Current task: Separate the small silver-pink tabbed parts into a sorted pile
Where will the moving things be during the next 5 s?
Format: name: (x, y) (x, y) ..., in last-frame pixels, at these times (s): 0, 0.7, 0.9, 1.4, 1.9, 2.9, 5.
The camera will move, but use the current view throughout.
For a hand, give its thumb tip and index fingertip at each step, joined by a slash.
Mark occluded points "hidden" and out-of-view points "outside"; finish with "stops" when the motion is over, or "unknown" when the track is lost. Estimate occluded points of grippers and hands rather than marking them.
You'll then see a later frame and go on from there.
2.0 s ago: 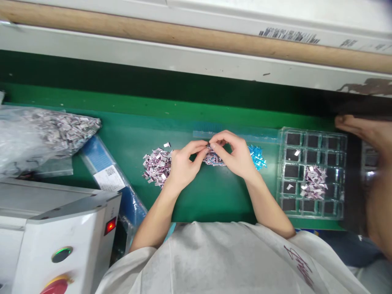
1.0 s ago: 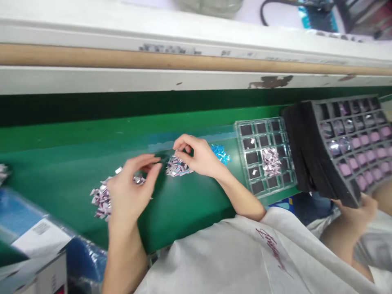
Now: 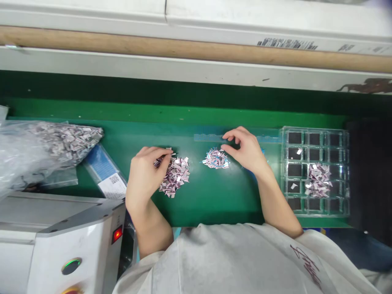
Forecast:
small silver-pink tabbed part: hidden (195, 158) (198, 161) (206, 168) (202, 164) (204, 158) hidden
left hand: (170, 154)/(175, 154) (185, 152)/(188, 148) (192, 158)/(195, 154) (206, 169)/(206, 169) (200, 171)/(202, 177) (206, 162)/(201, 160) (201, 153)/(203, 145)
right hand: (225, 145)/(223, 140) (225, 133)/(219, 127) (225, 132)/(221, 130) (226, 131)/(223, 132) (230, 130)/(227, 131) (207, 157)/(205, 158) unknown

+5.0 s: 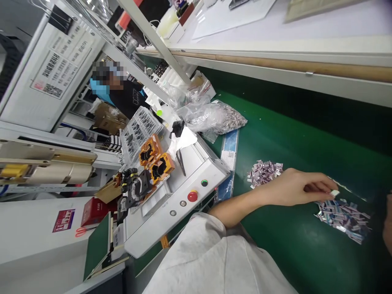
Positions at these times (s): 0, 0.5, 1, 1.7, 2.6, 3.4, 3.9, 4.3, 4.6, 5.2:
small silver-pink tabbed part: (334, 194) (340, 197) (345, 197) (342, 198) (343, 202) hidden hidden hidden hidden hidden
small silver-pink tabbed part: hidden hidden hidden hidden hidden hidden (329, 194) (342, 202) (347, 203) (356, 207)
left hand: (335, 200)/(339, 194) (337, 201)/(342, 195) (338, 200)/(341, 194) (338, 205)/(341, 199) (341, 209)/(347, 205) (298, 175)/(295, 181) (333, 197)/(325, 193) (350, 208)/(332, 198) (351, 212)/(332, 199) (311, 188)/(313, 179)

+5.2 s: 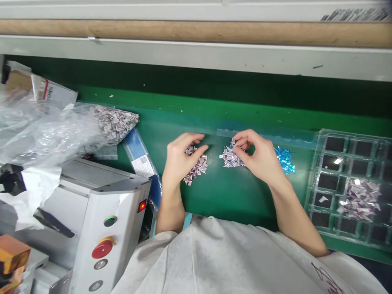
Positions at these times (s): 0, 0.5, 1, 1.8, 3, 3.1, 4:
small silver-pink tabbed part: hidden (203, 153) (219, 151) (222, 147) hidden hidden hidden
small silver-pink tabbed part: hidden hidden hidden hidden (195, 149) (195, 149) (208, 150)
left hand: (209, 147)/(207, 139) (202, 151)/(200, 153) (223, 159)/(217, 156) (225, 150)/(218, 149) (195, 149)/(196, 150) (196, 149)/(196, 150) (212, 150)/(203, 151)
right hand: (235, 149)/(232, 142) (245, 132)/(241, 123) (244, 129)/(240, 126) (227, 145)/(226, 147) (244, 130)/(241, 121) (244, 129)/(241, 121) (246, 127)/(240, 120)

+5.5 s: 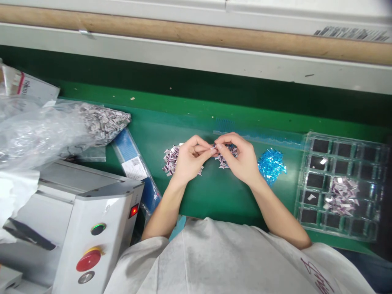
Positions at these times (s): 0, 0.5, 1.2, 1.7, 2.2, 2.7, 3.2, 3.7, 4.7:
small silver-pink tabbed part: (214, 147) (223, 147) hidden hidden hidden hidden hidden hidden hidden
small silver-pink tabbed part: hidden hidden hidden (205, 147) (213, 143) (215, 145) (223, 146) hidden hidden
small silver-pink tabbed part: hidden hidden hidden hidden hidden hidden hidden (202, 157) (212, 145)
left hand: (219, 149)/(208, 149) (208, 153)/(205, 143) (201, 157)/(204, 160) (205, 149)/(212, 146) (214, 146)/(211, 144) (216, 149)/(215, 148) (202, 157)/(202, 153) (202, 158)/(202, 156) (217, 149)/(208, 146)
right hand: (218, 145)/(216, 146) (226, 148)/(221, 140) (233, 130)/(232, 121) (237, 127)/(233, 126) (218, 141)/(216, 142) (218, 142)/(215, 143) (226, 147)/(221, 141) (232, 129)/(230, 120) (215, 145)/(213, 145)

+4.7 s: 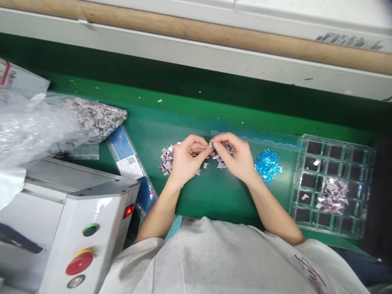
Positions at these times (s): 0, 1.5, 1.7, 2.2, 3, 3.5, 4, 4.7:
small silver-pink tabbed part: (206, 165) (214, 158) (212, 152) (212, 144) (216, 147) hidden hidden hidden
small silver-pink tabbed part: hidden hidden hidden hidden hidden hidden (203, 156) (209, 143)
left hand: (216, 148)/(206, 146) (211, 159)/(216, 160) (211, 153)/(213, 151) (215, 148)/(208, 147) (209, 157)/(206, 149) (201, 161)/(201, 163) (202, 152)/(205, 155) (212, 144)/(207, 145)
right hand: (214, 144)/(212, 144) (228, 128)/(226, 121) (231, 127)/(227, 126) (215, 143)/(213, 144) (219, 147)/(214, 140) (228, 132)/(225, 124) (228, 127)/(223, 125) (212, 141)/(211, 142)

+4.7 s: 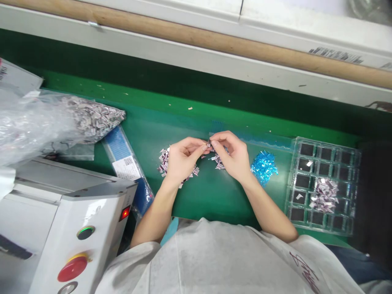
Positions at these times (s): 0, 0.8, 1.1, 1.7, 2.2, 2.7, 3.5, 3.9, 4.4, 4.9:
small silver-pink tabbed part: hidden hidden (202, 156) (202, 150) (203, 142) (205, 141) (207, 144) (207, 144) (215, 142) hidden
left hand: (212, 145)/(206, 146) (210, 153)/(207, 146) (205, 160)/(203, 154) (200, 147)/(206, 146) (205, 141)/(203, 142) (207, 142)/(204, 142) (210, 143)/(206, 143) (210, 143)/(206, 143) (197, 152)/(198, 147) (194, 148)/(196, 152)
right hand: (212, 142)/(210, 143) (214, 144)/(213, 141) (218, 148)/(217, 141) (224, 129)/(222, 121) (224, 131)/(222, 134) (222, 130)/(223, 131) (209, 140)/(208, 142) (209, 140)/(208, 141) (218, 144)/(215, 139) (223, 130)/(220, 122)

